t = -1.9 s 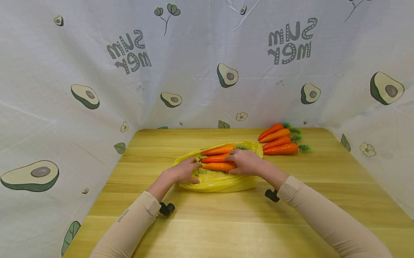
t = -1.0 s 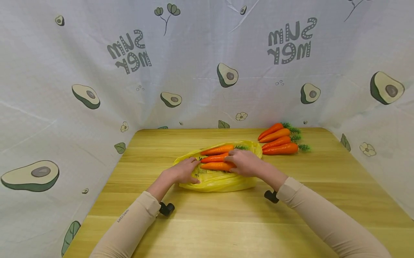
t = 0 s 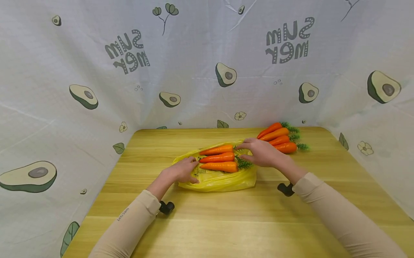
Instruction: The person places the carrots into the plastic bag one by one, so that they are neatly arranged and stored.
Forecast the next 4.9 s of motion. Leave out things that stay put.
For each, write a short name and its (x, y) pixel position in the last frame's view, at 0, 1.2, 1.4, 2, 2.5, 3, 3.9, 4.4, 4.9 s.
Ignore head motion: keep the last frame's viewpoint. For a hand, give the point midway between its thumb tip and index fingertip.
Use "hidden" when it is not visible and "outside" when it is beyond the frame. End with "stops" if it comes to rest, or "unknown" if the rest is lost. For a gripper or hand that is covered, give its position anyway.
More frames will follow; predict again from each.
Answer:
red-orange toy carrot: (285, 148) (285, 148) (285, 148) (279, 149) (278, 151) (278, 151) (278, 151) (278, 148) (276, 146)
right hand: (247, 155) (281, 145) (284, 146) (292, 148) (296, 148) (296, 148) (298, 150) (298, 148) (296, 146)

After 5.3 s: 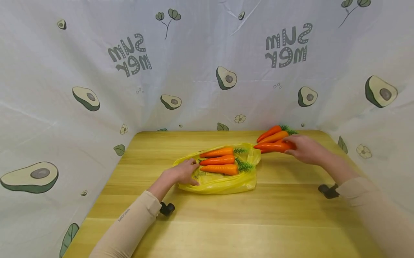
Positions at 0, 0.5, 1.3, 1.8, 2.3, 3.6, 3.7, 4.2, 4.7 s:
red-orange toy carrot: (274, 147) (263, 148) (232, 157) (220, 167) (218, 174) (218, 176) stops
right hand: (291, 150) (278, 149) (250, 159) (237, 168) (234, 176) (237, 178) (236, 178) (236, 178) (239, 179)

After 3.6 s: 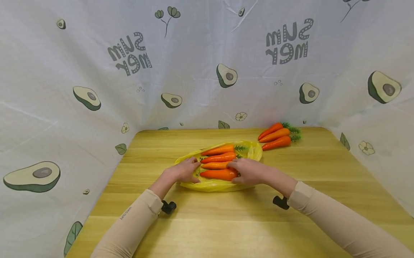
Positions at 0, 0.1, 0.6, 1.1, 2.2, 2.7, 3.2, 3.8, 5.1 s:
right hand: (238, 176) (237, 176) (237, 176) (241, 177) (254, 156) (270, 146) (281, 141) (287, 141) (293, 147)

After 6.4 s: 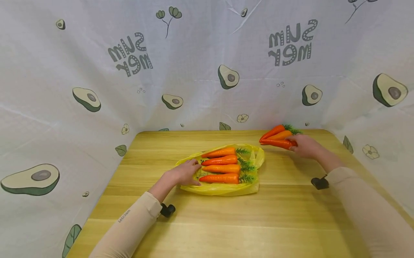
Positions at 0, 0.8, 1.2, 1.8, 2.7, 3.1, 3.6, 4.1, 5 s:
red-orange toy carrot: (278, 143) (271, 140) (264, 141) (253, 143) (234, 147) (227, 149) (220, 152) (219, 154) (218, 157)
right hand: (297, 145) (289, 142) (282, 142) (270, 144) (252, 147) (244, 149) (238, 151) (235, 153) (233, 154)

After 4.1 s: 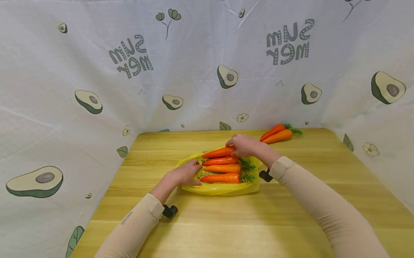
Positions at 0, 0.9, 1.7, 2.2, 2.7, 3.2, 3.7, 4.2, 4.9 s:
right hand: (236, 151) (234, 152) (250, 135) (268, 129) (276, 131) (279, 133) (280, 134) (283, 135) (287, 136)

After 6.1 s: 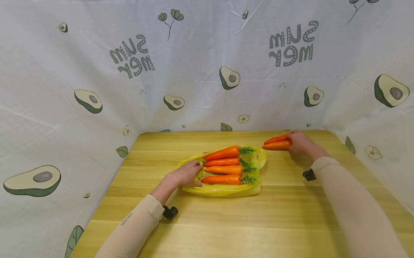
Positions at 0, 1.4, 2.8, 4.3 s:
orange toy carrot: (278, 145) (281, 144) (261, 146) (222, 162)
right hand: (296, 145) (299, 145) (279, 147) (244, 163)

